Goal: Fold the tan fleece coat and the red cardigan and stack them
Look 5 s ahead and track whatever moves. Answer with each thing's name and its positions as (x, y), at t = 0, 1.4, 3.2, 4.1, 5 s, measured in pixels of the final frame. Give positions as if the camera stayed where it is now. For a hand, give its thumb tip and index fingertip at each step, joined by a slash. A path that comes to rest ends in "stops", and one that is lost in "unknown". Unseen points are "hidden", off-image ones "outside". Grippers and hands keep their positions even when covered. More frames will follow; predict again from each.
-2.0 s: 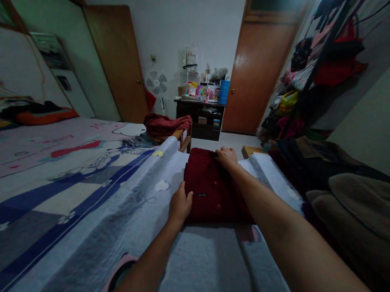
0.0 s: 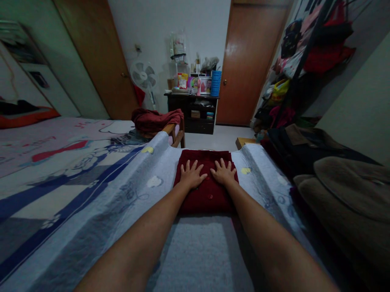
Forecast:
dark red cardigan: (207, 179) (207, 179) (207, 179) (218, 209) (213, 274)
left hand: (206, 174)/(202, 165) (185, 186)/(179, 177) (177, 187)/(183, 172) (165, 196)/(169, 195) (173, 260)/(173, 241)
right hand: (211, 169)/(216, 161) (230, 180)/(234, 180) (238, 180)/(233, 169) (270, 206)/(261, 204) unknown

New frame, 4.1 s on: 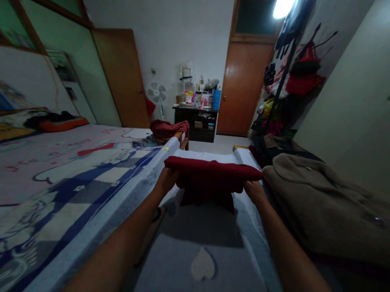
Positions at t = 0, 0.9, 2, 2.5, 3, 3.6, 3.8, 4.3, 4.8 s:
dark red cardigan: (210, 177) (207, 216) (207, 222) stops
left hand: (183, 167)/(183, 170) (185, 204)/(183, 201) (204, 230)/(194, 211) (208, 207)/(205, 191) (207, 209)/(205, 192) (204, 246)/(201, 220) (204, 244)/(200, 220) (199, 248)/(200, 229) (185, 272)/(185, 278)

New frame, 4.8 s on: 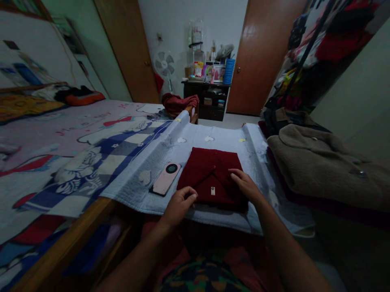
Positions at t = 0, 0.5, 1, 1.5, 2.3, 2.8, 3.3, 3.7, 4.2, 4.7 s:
dark red cardigan: (213, 177) (213, 177) (214, 177) (214, 177) (215, 177) (220, 176) (220, 172) (215, 176) stops
left hand: (198, 195)/(198, 200) (194, 205)/(193, 205) (202, 196)/(201, 194) (211, 190)/(210, 188) (213, 195)/(214, 191) (201, 185)/(203, 181) (195, 156)/(196, 153) (206, 145)/(207, 144) (215, 158)/(217, 156) (214, 173)/(216, 164)
right hand: (231, 175)/(227, 171) (229, 157)/(225, 155) (221, 153)/(222, 149) (218, 154)/(220, 150) (215, 152)/(216, 152) (228, 147)/(229, 149) (242, 161)/(240, 162) (241, 186)/(239, 184) (236, 180)/(234, 182) (221, 181)/(219, 172)

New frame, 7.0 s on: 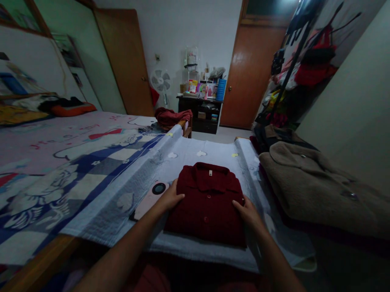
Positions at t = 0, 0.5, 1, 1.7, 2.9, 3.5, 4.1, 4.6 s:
left hand: (185, 195)/(185, 177) (217, 221)/(218, 200) (194, 179)/(190, 168) (188, 169)/(188, 167) (206, 193)/(202, 179) (208, 182)/(203, 171) (213, 194)/(211, 180) (218, 212)/(216, 195)
right hand: (234, 198)/(235, 191) (218, 190)/(222, 179) (231, 180)/(235, 175) (237, 179)/(237, 174) (232, 175)/(233, 172) (214, 182)/(219, 173) (222, 181)/(224, 173) (220, 183)/(226, 174)

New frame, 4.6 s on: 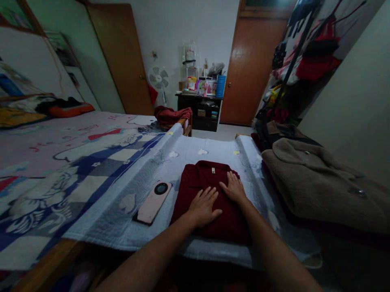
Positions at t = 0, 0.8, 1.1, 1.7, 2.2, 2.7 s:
left hand: (222, 211)/(219, 193) (221, 220)/(219, 200) (223, 223)/(219, 201) (223, 226)/(226, 210) (196, 226)/(203, 206) (194, 229)/(202, 209)
right hand: (223, 181)/(228, 172) (223, 204)/(223, 192) (226, 206)/(230, 192) (230, 208)/(231, 196) (187, 193)/(181, 186) (183, 189)/(182, 178)

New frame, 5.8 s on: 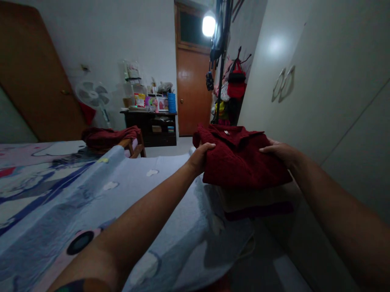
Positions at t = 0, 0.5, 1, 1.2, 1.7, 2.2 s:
dark red cardigan: (239, 157) (254, 166) (254, 170) stops
left hand: (216, 146)/(216, 145) (238, 168)/(234, 162) unknown
right hand: (259, 152)/(253, 138) (272, 162)/(268, 159) (270, 158)/(273, 151) (254, 157)/(254, 151) (248, 167)/(246, 161) (247, 168)/(245, 163)

